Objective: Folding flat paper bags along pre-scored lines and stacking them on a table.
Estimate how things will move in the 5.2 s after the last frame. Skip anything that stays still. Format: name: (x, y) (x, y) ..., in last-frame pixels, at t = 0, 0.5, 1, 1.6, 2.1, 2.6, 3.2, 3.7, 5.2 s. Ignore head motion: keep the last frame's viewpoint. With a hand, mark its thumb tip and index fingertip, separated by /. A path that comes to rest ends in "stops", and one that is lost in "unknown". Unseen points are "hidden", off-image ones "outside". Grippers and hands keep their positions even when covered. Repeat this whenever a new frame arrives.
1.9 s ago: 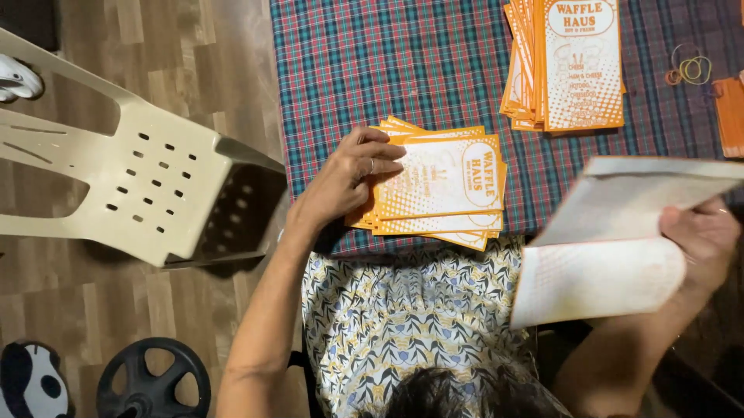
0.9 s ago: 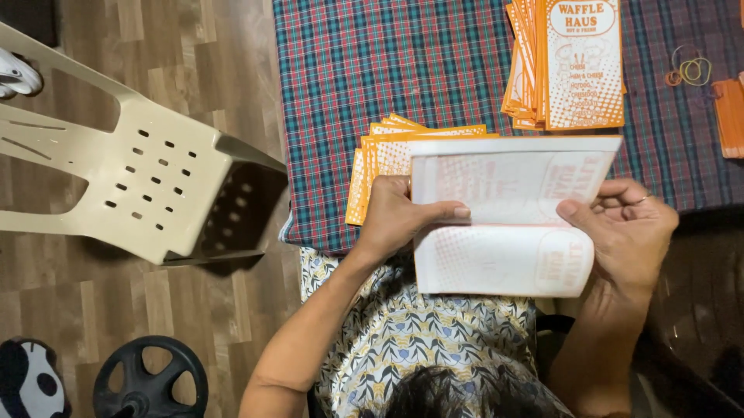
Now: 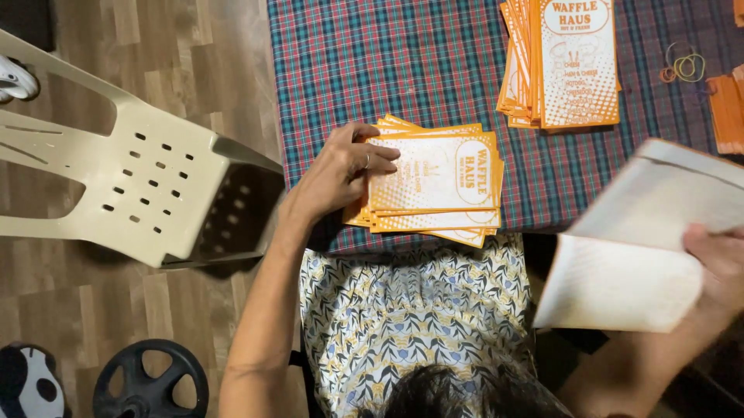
bunch of orange and white paper bags: (637, 242) (499, 207) (497, 202) (541, 206) (615, 194) (439, 179) (436, 191) (413, 166) (413, 166)
orange and white paper bag: (432, 174) (394, 158) (394, 158) hidden hidden hidden hidden hidden hidden
orange and white paper bag: hidden hidden hidden (426, 186) (448, 166) (394, 204) hidden hidden hidden
bunch of orange and white paper bags: (579, 60) (579, 60) (579, 60) (579, 60) (579, 60) (579, 60) (580, 62) (539, 102) (498, 191)
left hand: (375, 172)/(398, 162) (453, 198)/(443, 204) (460, 202)/(448, 192) (407, 158)/(369, 184) (391, 172)/(406, 164) (327, 152)/(351, 141) (438, 210)/(427, 168) (500, 203)/(473, 133) (425, 167)/(442, 152)
right hand: (686, 226)/(696, 204) (549, 194)/(566, 185) (550, 205)/(572, 192) (602, 208)/(618, 192) (669, 200)/(692, 179) (514, 174)/(508, 168) (557, 138)/(571, 103) (564, 155)/(545, 163) (576, 188)/(577, 173)

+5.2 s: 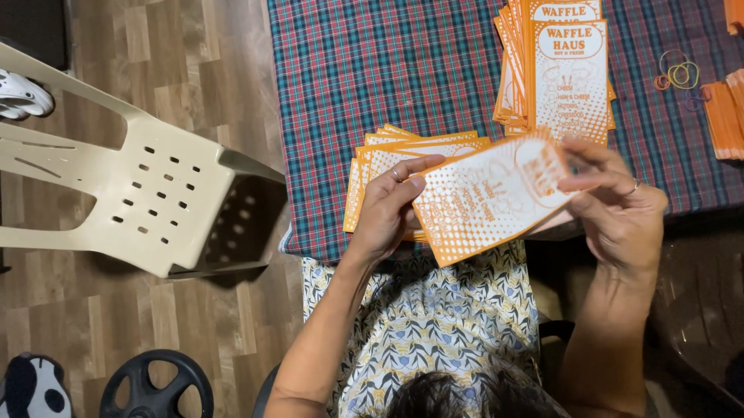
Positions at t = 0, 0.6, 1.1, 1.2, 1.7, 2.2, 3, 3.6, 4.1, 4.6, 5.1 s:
bunch of orange and white paper bags: (494, 200) (528, 240) (510, 234) (512, 238) (539, 218) (579, 118) (575, 111) stops
orange and white paper bag: hidden hidden hidden hidden (431, 212) (464, 235) (455, 280) (459, 285) (464, 282) (469, 282) (470, 279)
left hand: (423, 178)/(440, 163) (480, 222)/(477, 220) (467, 219)/(456, 208) (467, 217)/(456, 206) (411, 173)/(424, 195) (421, 186)/(426, 200) (470, 218)/(455, 227) (472, 218)/(454, 230) stops
right hand: (572, 196)/(573, 181) (612, 172)/(627, 174) (564, 214)/(590, 193) (568, 209)/(596, 197) (603, 193)/(633, 191) (623, 164)/(619, 166) (511, 198)/(519, 169) (498, 199)/(501, 183) (507, 197)/(508, 188) (500, 203)/(498, 187) (535, 175)/(516, 174)

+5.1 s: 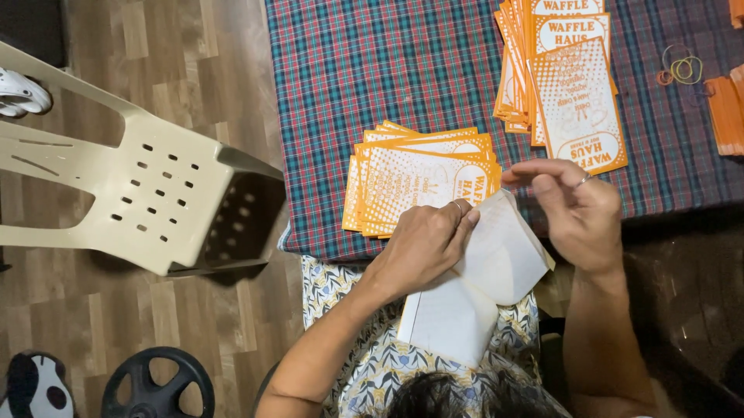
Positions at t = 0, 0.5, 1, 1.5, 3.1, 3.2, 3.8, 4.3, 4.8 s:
bunch of orange and white paper bags: (578, 108) (578, 108) (578, 108) (578, 108) (640, 102) (624, 123) (535, 241) (503, 224) (198, 194)
orange and white paper bag: (471, 279) (477, 274) (474, 217) (425, 188) (434, 185) (434, 185) (434, 185) (434, 185) hidden
left hand: (475, 215)/(459, 230) (481, 223)/(463, 233) (432, 184)/(447, 179) (339, 154)/(353, 137) (403, 175)/(370, 148) (422, 176)/(396, 146) (490, 224)/(482, 224) (451, 216)/(444, 198) (140, 229)/(141, 193)
right hand: (537, 173)/(517, 172) (507, 193)/(512, 186) (519, 181)/(520, 173) (399, 224)/(397, 206) outside/(734, 175) unknown

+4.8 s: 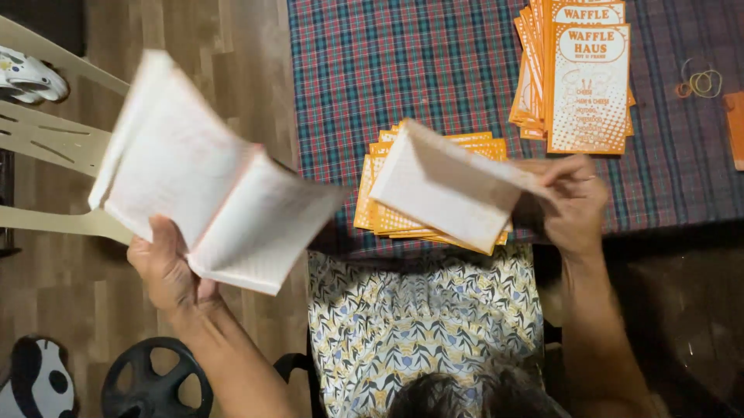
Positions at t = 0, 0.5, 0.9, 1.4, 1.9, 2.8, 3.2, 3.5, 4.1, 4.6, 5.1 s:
bunch of orange and white paper bags: (215, 186) (433, 235) (477, 224) (673, 287) (557, 231) (510, 221) (660, 279) (646, 270) (631, 231) (510, 225) (508, 226)
orange and white paper bag: (451, 186) (426, 154) hidden hidden hidden hidden hidden hidden hidden hidden hidden
orange and white paper bag: hidden hidden hidden (451, 193) (443, 184) (393, 167) hidden hidden hidden hidden hidden
orange and white paper bag: hidden hidden hidden hidden hidden hidden (454, 203) (444, 200) (449, 192) (402, 175) (402, 175)
left hand: (158, 218)/(159, 183) (404, 216)/(388, 204) (407, 199)/(417, 190) (409, 165)/(417, 155) (404, 159)/(416, 133) (423, 188)/(393, 220) (397, 161)/(409, 161) (395, 159)/(401, 161) (404, 184)/(411, 176) (465, 225)/(455, 232) (458, 216)/(452, 205)
right hand: (529, 187)/(546, 182) (545, 194)/(533, 172) (538, 204)/(560, 199) (718, 244)/(730, 214) (605, 207)/(625, 187) (575, 202)/(600, 193) (730, 251)/(730, 239) (701, 226)/(706, 203) (692, 220)/(699, 192) (568, 205)/(587, 191) (569, 214)/(593, 198)

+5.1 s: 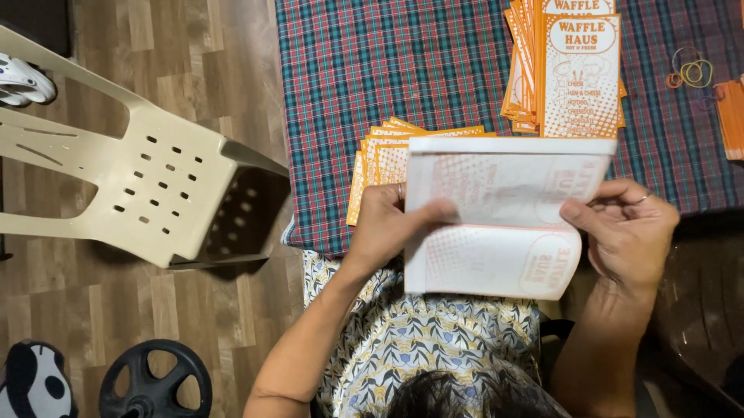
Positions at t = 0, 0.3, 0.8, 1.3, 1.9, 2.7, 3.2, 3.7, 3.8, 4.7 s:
bunch of orange and white paper bags: (502, 221) (557, 219) (652, 257) (508, 215) (521, 222) (579, 229) (471, 196) (453, 188) (454, 188) (422, 168)
orange and white paper bag: hidden (437, 198) (444, 180) (404, 162) (404, 162) hidden hidden hidden hidden hidden
bunch of orange and white paper bags: (580, 79) (580, 79) (580, 79) (580, 79) (580, 79) (580, 79) (580, 79) (584, 82) (586, 82) (505, 143)
left hand: (452, 211)/(446, 201) (422, 164)/(399, 199) (379, 179)/(399, 171) (459, 213)/(452, 212) (445, 188)/(408, 210) (409, 174)/(410, 161) (391, 155)/(403, 149) (435, 206)/(431, 154) (429, 208)/(424, 160) (499, 185)/(491, 139)
right hand: (563, 207)/(587, 191) (618, 208)/(647, 198) (675, 242)/(681, 210) (562, 202)/(578, 186) (581, 212)/(604, 198) (630, 211)/(649, 201) (535, 179)/(533, 168) (554, 139)/(562, 127) (538, 149)/(574, 116) (497, 197)/(506, 178)

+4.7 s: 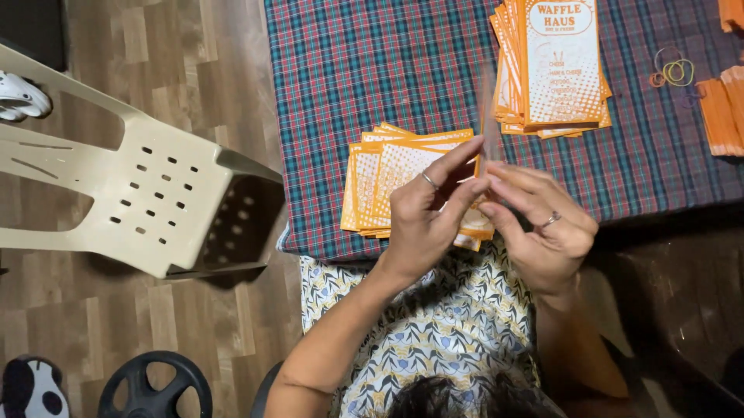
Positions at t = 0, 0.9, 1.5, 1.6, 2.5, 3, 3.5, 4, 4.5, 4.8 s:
bunch of orange and white paper bags: (486, 145) (521, 178) (520, 229) (516, 232) (482, 217) (309, 180) (355, 217) (446, 217) (227, 181) (367, 224)
orange and white paper bag: hidden hidden hidden hidden hidden (494, 174) (460, 192) hidden hidden hidden
orange and white paper bag: hidden hidden hidden hidden hidden hidden hidden hidden (443, 191) (468, 195)
left hand: (485, 187)/(475, 142) (456, 204)/(484, 177) (456, 225)/(456, 211) (455, 220)/(453, 209) (411, 194)/(418, 189) (252, 173)/(261, 177) (307, 204)/(301, 203) (377, 192)/(388, 205) (150, 199)/(173, 178) (329, 202)/(316, 204)
right hand: (483, 198)/(490, 180) (502, 250)/(537, 222) (575, 195)/(592, 184) (568, 194)/(583, 188) (554, 207)/(574, 194) (539, 171)/(565, 155) (487, 181)/(477, 184) (513, 198)/(533, 184) (507, 185)/(502, 193) (482, 188)/(466, 183)

